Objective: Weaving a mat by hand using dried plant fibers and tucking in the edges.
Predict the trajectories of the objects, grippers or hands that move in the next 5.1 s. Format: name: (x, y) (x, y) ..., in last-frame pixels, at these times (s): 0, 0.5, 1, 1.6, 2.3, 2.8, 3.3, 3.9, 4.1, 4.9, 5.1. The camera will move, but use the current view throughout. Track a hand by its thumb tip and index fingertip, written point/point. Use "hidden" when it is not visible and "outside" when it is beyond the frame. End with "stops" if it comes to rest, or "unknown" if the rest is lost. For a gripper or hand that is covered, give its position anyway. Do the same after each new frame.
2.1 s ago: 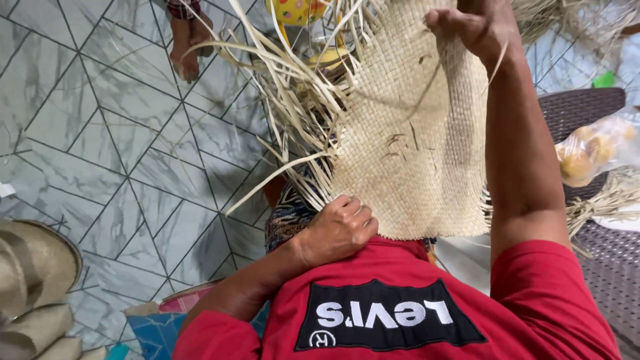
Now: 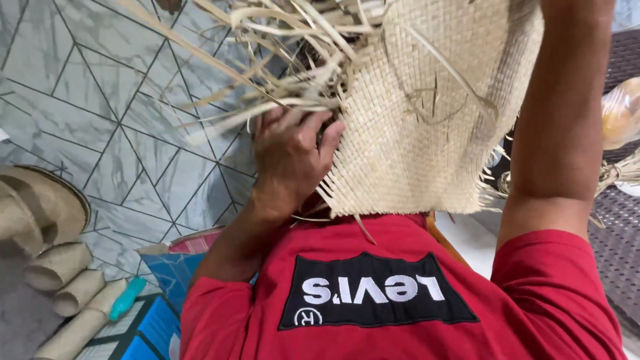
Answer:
woven straw mat with loose fiber strips: (430, 105) (417, 108) (421, 105) (432, 101) (437, 99) (434, 98) stops
left hand: (345, 123)/(329, 115) (334, 81)/(329, 78) (321, 91)/(317, 73) (324, 97)/(321, 85) (340, 104)/(333, 92) (311, 90)/(322, 81) (330, 94)/(328, 92) (322, 84)/(326, 83) (321, 70)/(330, 75) (303, 85)/(309, 96) (298, 94)/(308, 83)

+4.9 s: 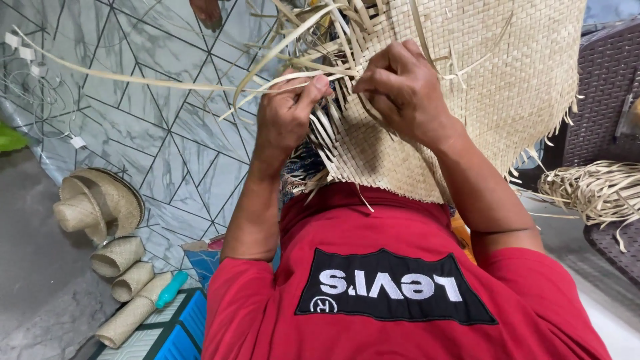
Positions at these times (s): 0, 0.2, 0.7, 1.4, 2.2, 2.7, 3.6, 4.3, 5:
woven straw mat with loose fiber strips: (456, 88) (457, 89) (458, 89) (461, 92) (462, 96) (462, 94) (467, 95) stops
left hand: (322, 80)/(329, 90) (318, 89)/(328, 77) (350, 94)/(341, 85) (333, 83)/(329, 47) (227, 184)/(203, 115) (338, 123)/(337, 103) (344, 87)/(345, 79) (345, 88)/(343, 86) (354, 85)/(345, 85)
right hand: (368, 81)/(361, 89) (374, 96)/(359, 95) (358, 85)/(352, 75) (359, 87)/(360, 82) (357, 86)/(356, 83) (359, 87)/(352, 76) (364, 66)/(363, 68) (357, 35)/(356, 33) (349, 33)/(356, 37)

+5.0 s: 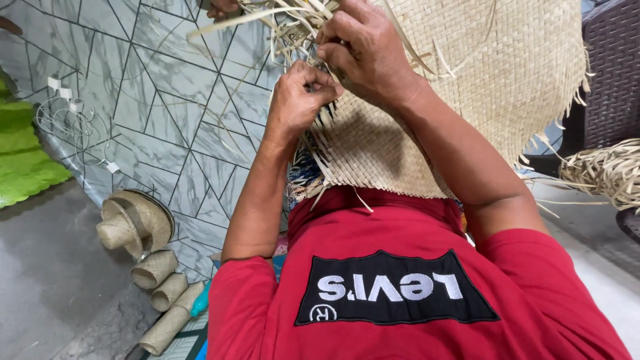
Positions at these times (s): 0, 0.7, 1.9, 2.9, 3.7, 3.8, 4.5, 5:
left hand: (340, 92)/(331, 93) (338, 103)/(337, 103) (341, 94)/(333, 100) (335, 102)/(334, 98) (346, 94)/(340, 92) (337, 90)/(336, 96) (335, 99)/(337, 96) (330, 100)/(335, 106)
right hand: (321, 45)/(329, 48) (338, 66)/(343, 66) (456, 207)/(462, 208) (353, 104)/(361, 97) (305, 295)/(280, 300) (312, 249)/(292, 250) (353, 69)/(347, 78) (355, 60)/(359, 63)

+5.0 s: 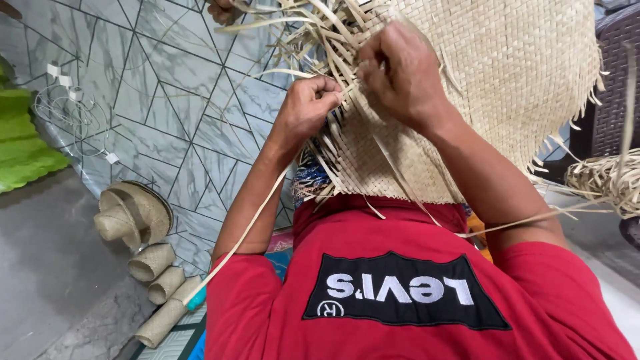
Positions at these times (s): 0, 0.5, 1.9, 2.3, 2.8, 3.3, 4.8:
left hand: (339, 100)/(343, 105) (340, 102)/(338, 100) (346, 99)/(347, 97) (349, 97)/(349, 99) (351, 98)/(341, 99) (347, 94)/(345, 93) (349, 88)/(350, 88)
right hand: (365, 60)/(369, 63) (356, 137)/(357, 132) (354, 114)/(352, 120) (369, 118)/(364, 111) (319, 56)/(324, 53) (357, 78)/(351, 66) (361, 72)/(360, 77)

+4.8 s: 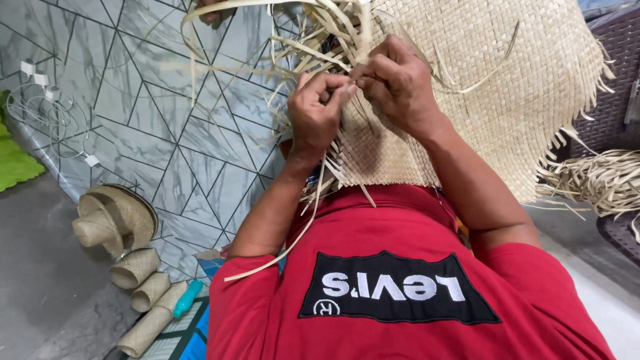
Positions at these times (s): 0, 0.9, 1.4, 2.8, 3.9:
left hand: (347, 86)/(347, 86) (237, 118)/(253, 19) (333, 88)/(332, 84) (336, 88)/(336, 93) (336, 87)/(328, 102)
right hand: (358, 70)/(357, 75) (354, 81)/(348, 80) (354, 83)/(345, 77) (349, 79)/(355, 88) (338, 90)/(354, 94)

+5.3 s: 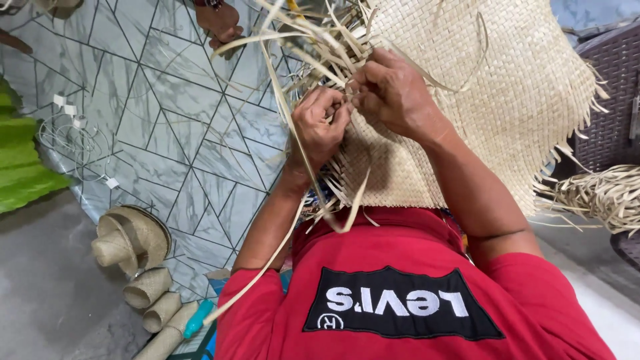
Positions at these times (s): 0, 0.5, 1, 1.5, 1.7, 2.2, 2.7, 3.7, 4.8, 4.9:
woven straw mat with loose fiber strips: (455, 95) (463, 96) (437, 75) (428, 73) (419, 75) (447, 85) (472, 116) (489, 120) (487, 124) (492, 125)
left hand: (347, 105)/(344, 105) (345, 101)/(339, 103) (326, 97)/(313, 103) (337, 106)/(320, 109) (335, 108)/(321, 107) (356, 104)/(343, 115) (388, 110)/(369, 114) (379, 124)/(374, 122) (355, 103)/(356, 75) (353, 127)/(364, 121)
right hand: (363, 92)/(361, 87) (350, 124)/(355, 110) (359, 158)/(350, 149) (395, 130)/(375, 131) (440, 112)/(435, 106) outside outside (397, 127)/(394, 119) (392, 109)/(388, 107) (389, 108)/(394, 107)

